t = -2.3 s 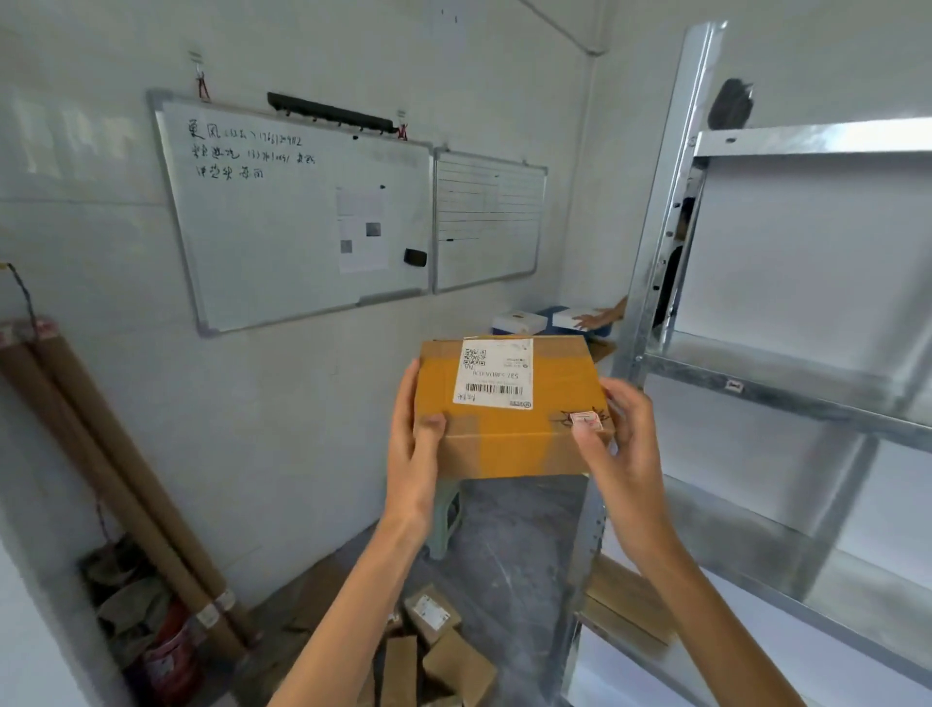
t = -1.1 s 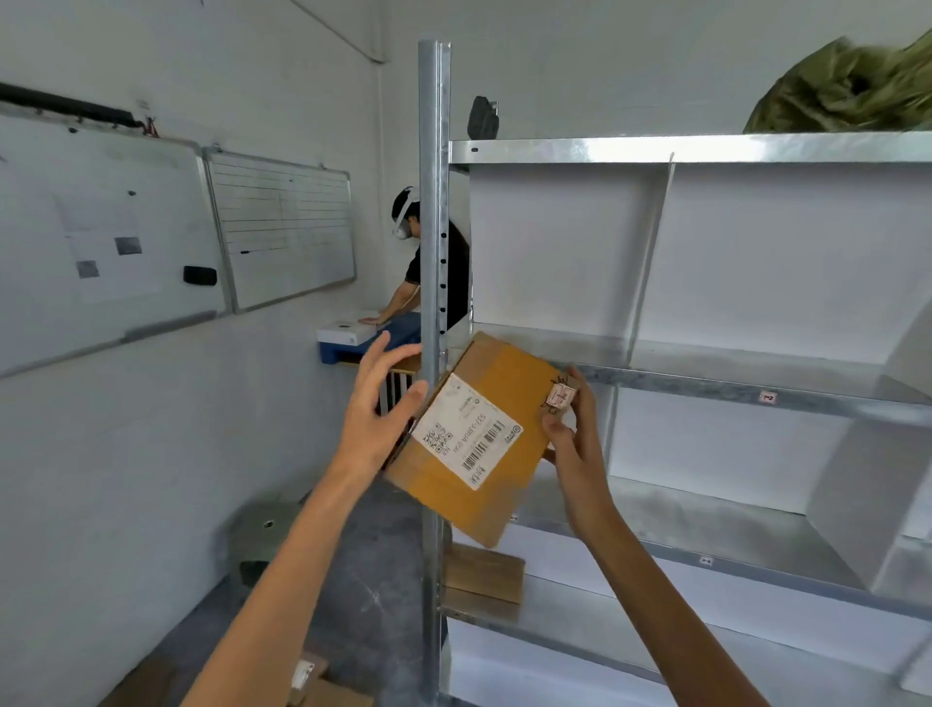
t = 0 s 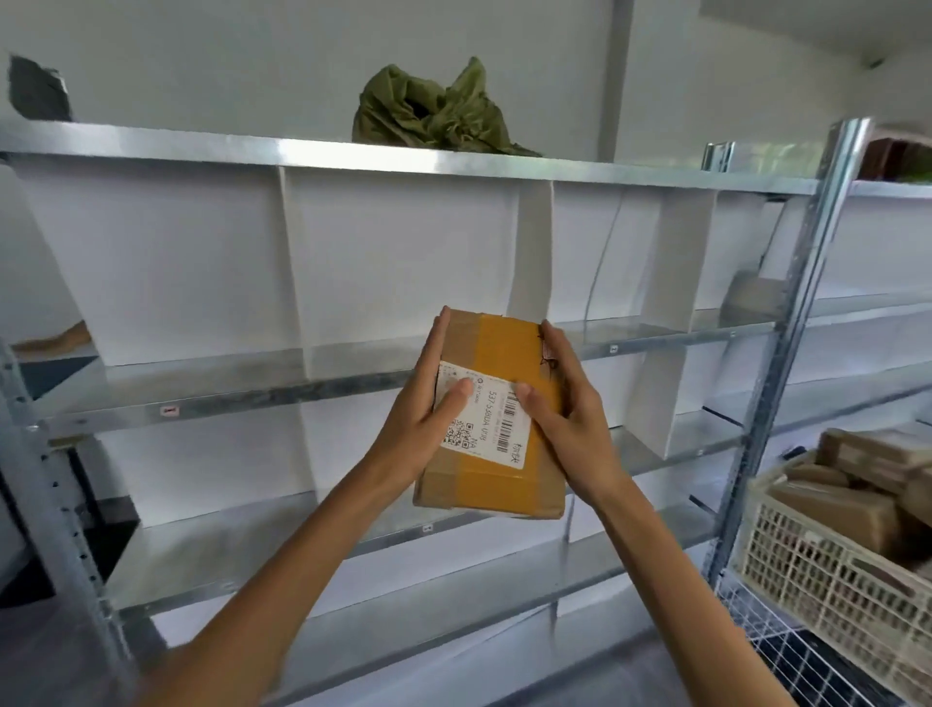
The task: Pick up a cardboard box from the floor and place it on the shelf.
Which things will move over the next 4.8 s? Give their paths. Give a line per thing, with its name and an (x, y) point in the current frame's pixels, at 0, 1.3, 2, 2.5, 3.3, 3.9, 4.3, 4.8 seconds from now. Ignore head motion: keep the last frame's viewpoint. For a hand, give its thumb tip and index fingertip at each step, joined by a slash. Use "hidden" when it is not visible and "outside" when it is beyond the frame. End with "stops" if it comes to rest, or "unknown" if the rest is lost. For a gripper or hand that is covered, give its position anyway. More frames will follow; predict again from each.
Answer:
cardboard box with orange tape: (495, 414) (819, 318) (781, 282) (755, 279) (719, 282) (772, 278) hidden hidden
left hand: (475, 375)/(451, 309) (809, 310)/(808, 287) (770, 282)/(768, 263) (730, 292)/(738, 269) (701, 299)/(697, 279) (719, 329)/(700, 316) (775, 568)/(739, 572) outside
right hand: (517, 381)/(543, 324) (819, 309)/(834, 277) (772, 279)/(786, 255) (735, 286)/(754, 260) (707, 311)/(715, 280) (726, 327)/(720, 305) (702, 479)/(669, 456) (604, 668)/(562, 666)

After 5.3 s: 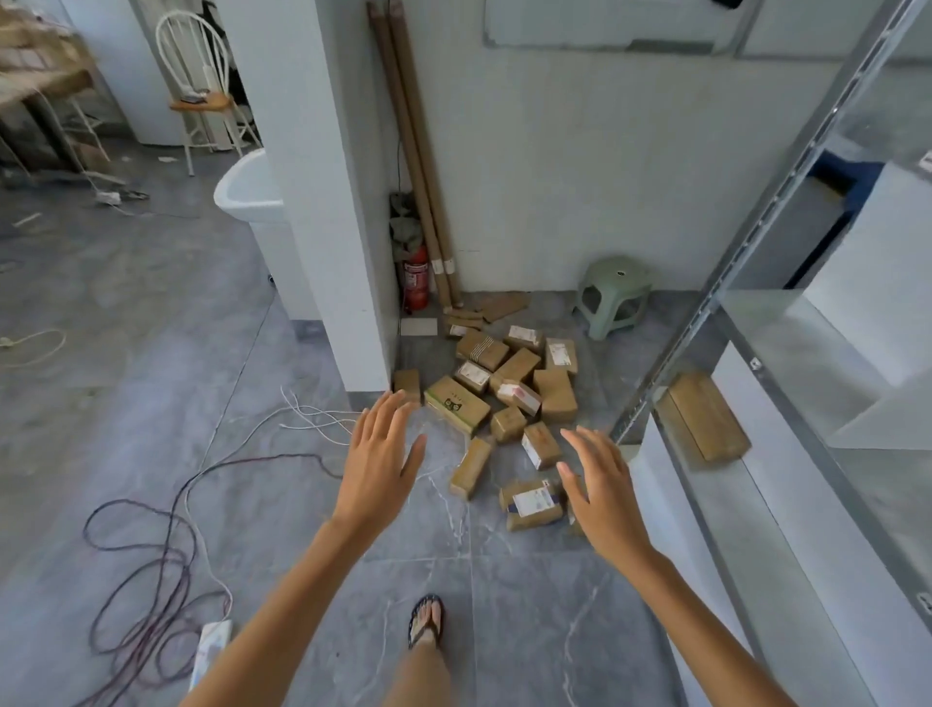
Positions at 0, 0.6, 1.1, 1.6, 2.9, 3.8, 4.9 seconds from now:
long narrow cardboard box: (470, 466) (470, 466) (470, 466) (477, 451) (542, 59) (660, 89) outside
left hand: (422, 432)/(415, 412) (432, 354)/(430, 357) (452, 440)/(451, 435) (461, 450)/(466, 442) (516, 39)/(517, 19) (584, 70)/(588, 27) outside
right hand: (561, 467)/(563, 436) (483, 390)/(487, 388) (481, 451)/(485, 444) (474, 444)/(488, 430) (550, 42)/(569, 1) (715, 82)/(788, 89) outside

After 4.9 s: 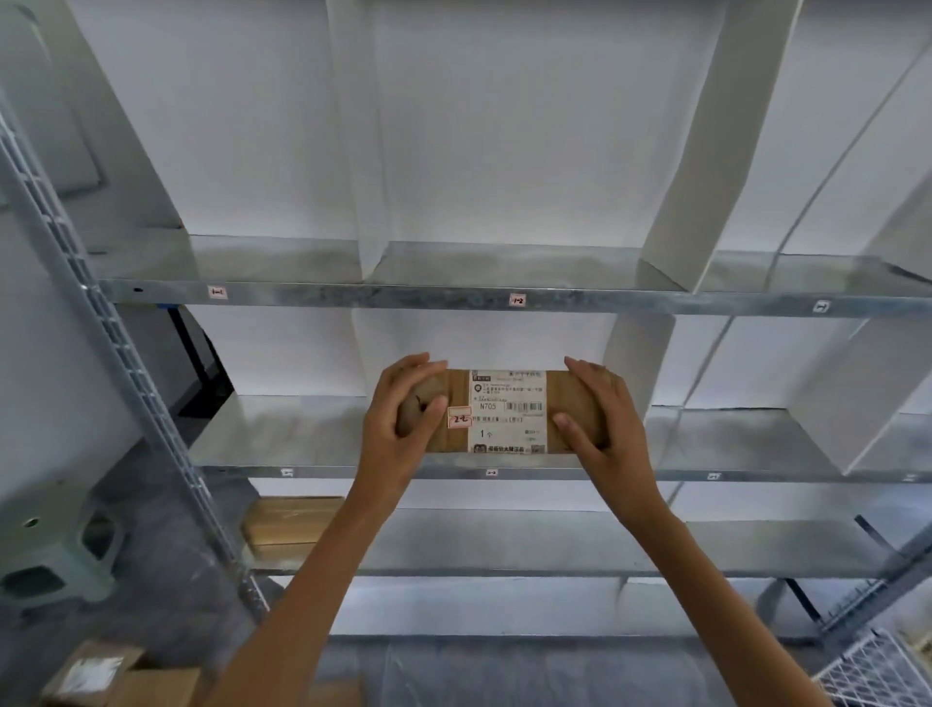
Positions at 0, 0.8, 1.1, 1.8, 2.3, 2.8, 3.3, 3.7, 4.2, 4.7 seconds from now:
long narrow cardboard box: (502, 411) (477, 390) (472, 400) (460, 397) stops
left hand: (442, 393)/(443, 364) (444, 380)/(440, 363) (445, 403)/(441, 387) (433, 412)/(434, 396) (414, 465)/(404, 442) outside outside outside outside outside
right hand: (559, 410)/(570, 360) (508, 387)/(518, 361) (499, 408)/(505, 382) (484, 414)/(489, 398) (461, 446)/(461, 423) (321, 696)/(307, 655) outside outside (39, 679)/(61, 673) outside

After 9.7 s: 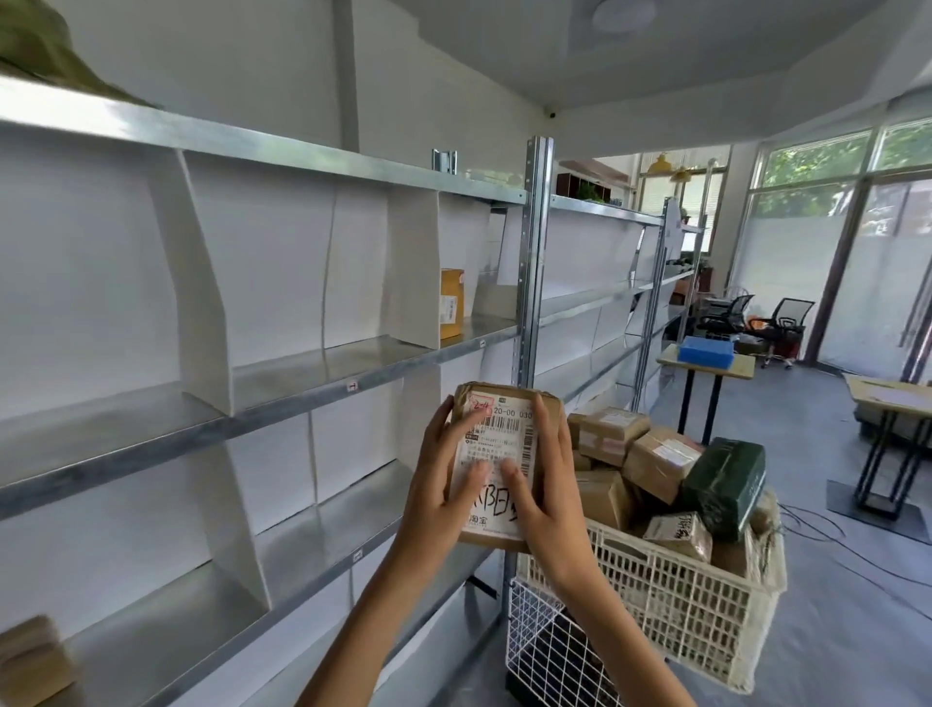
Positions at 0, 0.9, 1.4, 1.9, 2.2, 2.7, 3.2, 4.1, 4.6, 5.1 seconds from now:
small cardboard box with white and red tape: (499, 465) (532, 379) (524, 387) (481, 399) (460, 414) (441, 415) (459, 401) hidden hidden hidden
left hand: (486, 456)/(483, 407) (524, 379)/(514, 351) (518, 384)/(506, 367) (477, 405)/(458, 390) (459, 423)/(441, 407) (443, 433)/(431, 413) (478, 428)/(462, 412) outside unknown
right hand: (505, 456)/(539, 396) (528, 381)/(543, 351) (522, 387)/(524, 367) (482, 405)/(488, 379) (462, 429)/(463, 394) (448, 430)/(442, 407) (486, 426)/(483, 403) outside outside outside

